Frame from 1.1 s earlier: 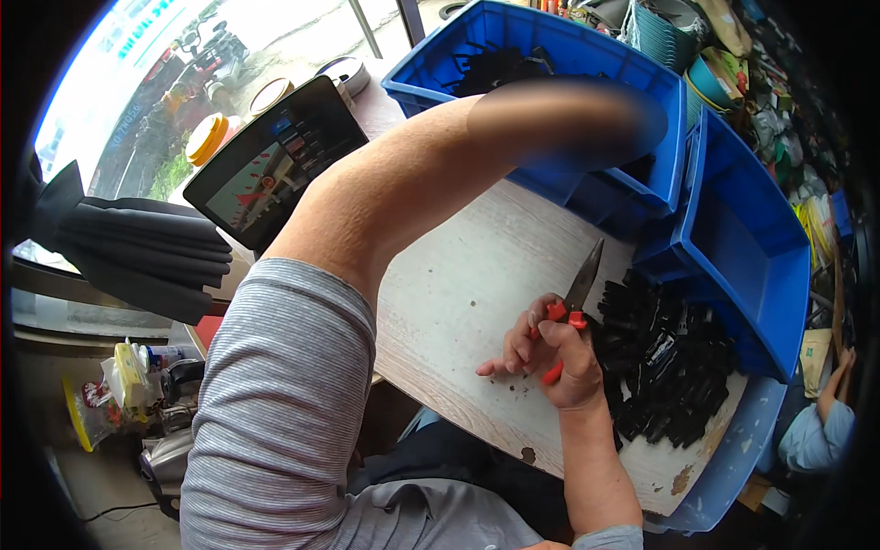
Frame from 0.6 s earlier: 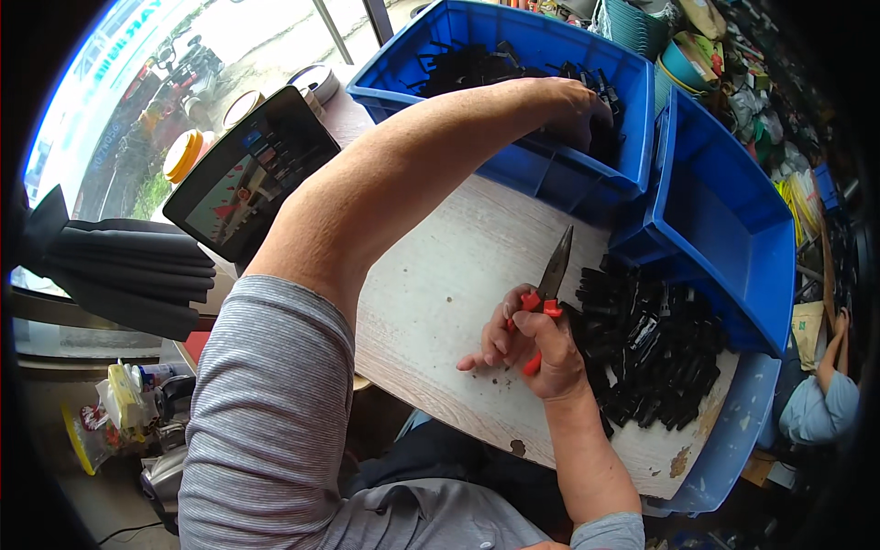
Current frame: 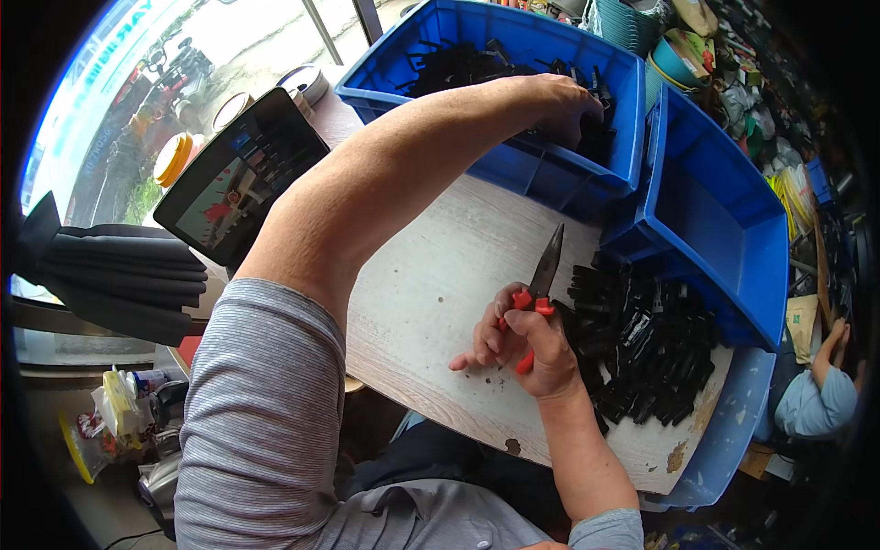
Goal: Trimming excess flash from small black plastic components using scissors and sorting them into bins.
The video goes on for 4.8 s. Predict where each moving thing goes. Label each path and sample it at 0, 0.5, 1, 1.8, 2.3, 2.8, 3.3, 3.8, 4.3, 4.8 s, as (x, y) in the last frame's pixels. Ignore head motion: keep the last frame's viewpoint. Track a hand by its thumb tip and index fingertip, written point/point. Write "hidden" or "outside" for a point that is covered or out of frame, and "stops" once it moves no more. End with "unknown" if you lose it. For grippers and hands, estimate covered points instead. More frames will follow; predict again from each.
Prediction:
handful of black plastic components: hidden (590, 127) (583, 111) (566, 68) (560, 62) (564, 33) (503, 102) (454, 222) (437, 225) (437, 225)
small black plastic component with pin: hidden hidden hidden hidden hidden hidden hidden (489, 110) (489, 110) (478, 203)
left hand: (570, 149)/(601, 121) (571, 144)/(598, 123) (568, 121)/(592, 100) (550, 60)/(579, 28) (538, 62)/(572, 34) (541, 37)/(576, 7) (472, 115)/(531, 42) (423, 232)/(445, 192) (433, 222)/(426, 163) (483, 129)/(496, 102)

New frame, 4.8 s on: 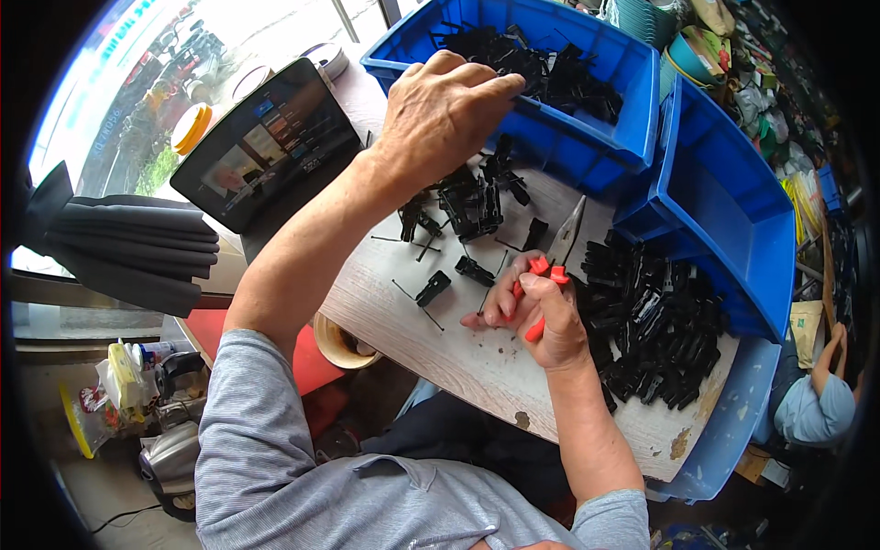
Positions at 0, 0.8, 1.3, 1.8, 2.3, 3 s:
red-handled pliers: (553, 263) (554, 268) (527, 312) (517, 412) (519, 437) (546, 454)
small black plastic component with pin: (497, 175) (472, 315) (476, 311) (482, 412) (487, 434) (505, 446)
left hand: (504, 105)/(517, 80) (450, 321)/(449, 295) (448, 312)/(453, 281) (462, 408)/(488, 389) (490, 427)/(481, 430) (492, 451)/(512, 432)
right hand: (528, 279)/(514, 280) (527, 286)/(516, 276) (496, 326)/(493, 314) (489, 423)/(492, 418) (492, 443)/(492, 439) (520, 450)/(518, 455)

